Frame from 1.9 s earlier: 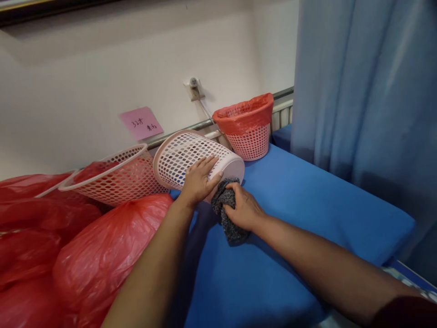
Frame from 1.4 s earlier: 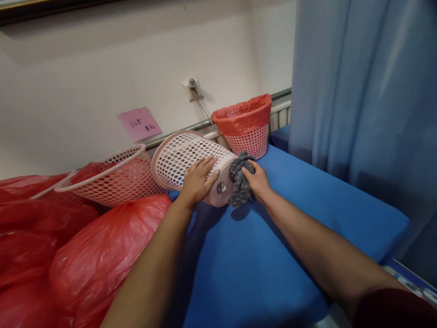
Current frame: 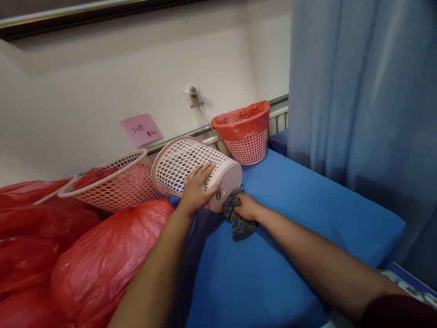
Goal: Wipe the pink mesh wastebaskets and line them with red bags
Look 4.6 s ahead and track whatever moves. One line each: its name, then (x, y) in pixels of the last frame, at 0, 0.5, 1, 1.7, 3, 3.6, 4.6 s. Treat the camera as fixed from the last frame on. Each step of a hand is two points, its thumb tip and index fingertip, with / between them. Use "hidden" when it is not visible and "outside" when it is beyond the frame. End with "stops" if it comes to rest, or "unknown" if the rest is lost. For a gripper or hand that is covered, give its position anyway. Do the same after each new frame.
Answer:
pink mesh wastebasket: (195, 171) (192, 172) (192, 173) (189, 174) (191, 175) (197, 175) (206, 186)
dark gray cleaning cloth: (239, 216) (242, 180) (239, 204) (241, 206) (238, 202) (253, 208) (226, 204)
left hand: (218, 182)/(215, 165) (218, 183)/(215, 166) (216, 186)/(212, 168) (215, 187)/(211, 168) (168, 157)/(163, 160) (211, 217)/(215, 211) (220, 227)/(224, 220)
right hand: (235, 210)/(230, 203) (243, 181)/(244, 166) (240, 196)/(238, 184) (239, 191)/(235, 183) (239, 192)/(238, 178) (252, 201)/(250, 188) (238, 217)/(226, 202)

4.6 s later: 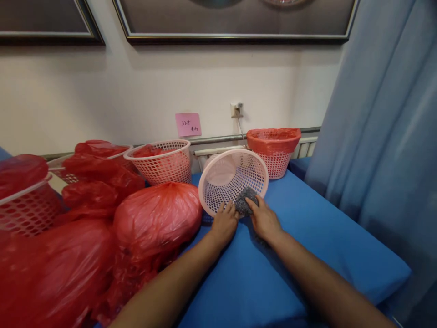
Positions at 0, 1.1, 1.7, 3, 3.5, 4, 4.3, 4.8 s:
dark gray cleaning cloth: (247, 202) (243, 206) (241, 207) (236, 212) (236, 213) (235, 212) (253, 198) (252, 199)
left hand: (237, 220)/(241, 216) (227, 214)/(225, 211) (229, 217)/(229, 214) (224, 213)/(225, 211) (227, 214)/(228, 211) (228, 214)/(227, 211) (218, 208)/(218, 209) (216, 207)/(216, 209)
right hand: (255, 216)/(248, 200) (249, 219)/(240, 207) (249, 222)/(239, 209) (245, 223)/(237, 210) (241, 229)/(233, 210) (243, 225)/(234, 210) (259, 210)/(251, 200) (257, 212)/(250, 201)

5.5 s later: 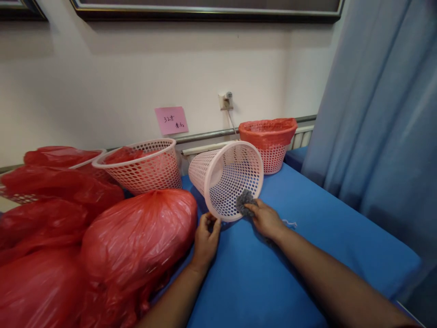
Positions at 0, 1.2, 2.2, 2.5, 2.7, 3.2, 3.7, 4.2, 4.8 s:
dark gray cleaning cloth: (246, 203) (236, 212) (250, 201) (235, 214) (251, 200) (245, 205) (235, 213) (261, 202) (268, 231)
left hand: (220, 220)/(219, 216) (229, 224)/(229, 218) (216, 218)/(217, 216) (225, 220)/(226, 218) (212, 216)/(212, 215) (216, 217)/(217, 217) (224, 220)/(225, 215) (215, 216)/(216, 219) (217, 219)/(219, 221)
right hand: (254, 218)/(244, 205) (244, 228)/(234, 212) (258, 216)/(247, 202) (248, 228)/(233, 214) (258, 214)/(248, 201) (255, 218)/(243, 204) (244, 231)/(237, 205) (261, 195)/(264, 186) (274, 228)/(267, 217)

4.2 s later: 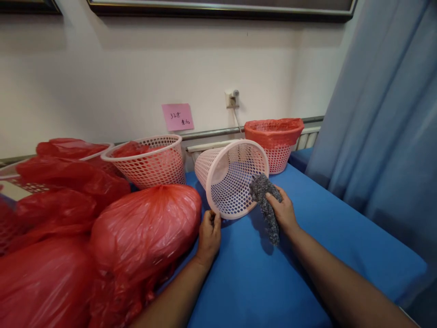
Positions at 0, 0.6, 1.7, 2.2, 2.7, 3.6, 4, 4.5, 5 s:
dark gray cleaning cloth: (265, 200) (271, 230) (242, 209) (257, 192) (253, 195) (237, 212) (248, 200) (259, 191) (252, 200)
left hand: (220, 213)/(221, 215) (221, 215)/(223, 217) (228, 218)/(227, 209) (223, 215)/(220, 211) (224, 215)/(224, 215) (231, 219)/(229, 214) (228, 219)/(228, 215) (221, 214)/(221, 214) (219, 214)/(219, 214)
right hand: (266, 193)/(269, 185) (278, 226)/(271, 216) (248, 228)/(237, 208) (263, 206)/(251, 199) (260, 208)/(249, 201) (251, 223)/(236, 214) (259, 213)/(247, 202) (267, 205)/(255, 195) (261, 211)/(249, 200)

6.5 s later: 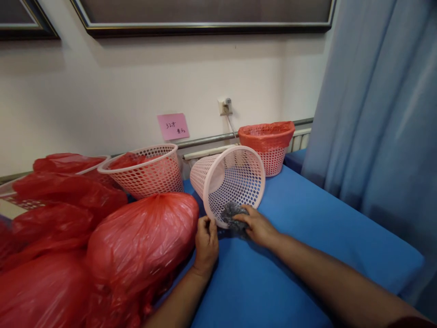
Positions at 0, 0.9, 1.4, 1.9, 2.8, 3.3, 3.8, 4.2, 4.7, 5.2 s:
pink mesh wastebasket: (229, 185) (232, 182) (232, 185) (232, 184) (234, 190) (242, 185) (226, 183) (225, 185) (228, 183) (229, 183)
dark gray cleaning cloth: (234, 217) (242, 208) (242, 211) (238, 212) (262, 181) (236, 215) (248, 208) (254, 191) (242, 209) (244, 207)
left hand: (212, 219)/(213, 220) (233, 224)/(231, 218) (215, 218)/(216, 223) (232, 226)/(232, 221) (211, 221)/(212, 225) (231, 225)/(231, 220) (223, 221)/(220, 219) (217, 219)/(216, 221) (225, 222)/(225, 219) (231, 225)/(225, 220)
right hand: (249, 226)/(234, 215) (246, 221)/(241, 209) (255, 218)/(241, 211) (247, 225)/(236, 212) (269, 195)/(257, 187) (247, 228)/(235, 213) (261, 218)/(246, 210) (263, 203)/(252, 194) (255, 219)/(241, 210) (253, 218)/(243, 207)

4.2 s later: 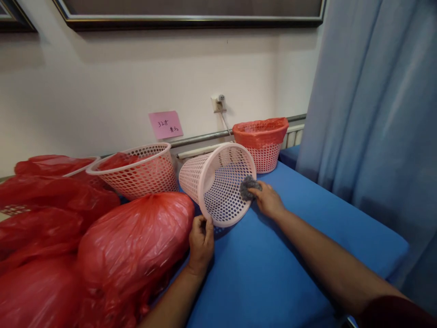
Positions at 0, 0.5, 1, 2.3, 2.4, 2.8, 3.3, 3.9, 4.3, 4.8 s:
dark gray cleaning cloth: (249, 189) (238, 207) (240, 205) (236, 211) (235, 211) (253, 192) (227, 221) (255, 169) (216, 208) (185, 192)
left hand: (212, 217)/(212, 220) (221, 220)/(221, 217) (227, 224)/(221, 218) (228, 222)/(225, 216) (227, 221)/(224, 216) (216, 218)/(214, 220) (212, 219)/(213, 221) (210, 217)/(212, 222) (211, 220)/(213, 220) (212, 220)/(211, 221)
right hand: (259, 200)/(248, 192) (251, 216)/(237, 208) (249, 216)/(239, 205) (247, 221)/(235, 211) (247, 223)/(234, 212) (259, 201)/(252, 191) (236, 232)/(223, 219) (259, 171)/(254, 162) (217, 216)/(210, 204) (198, 205)/(185, 201)

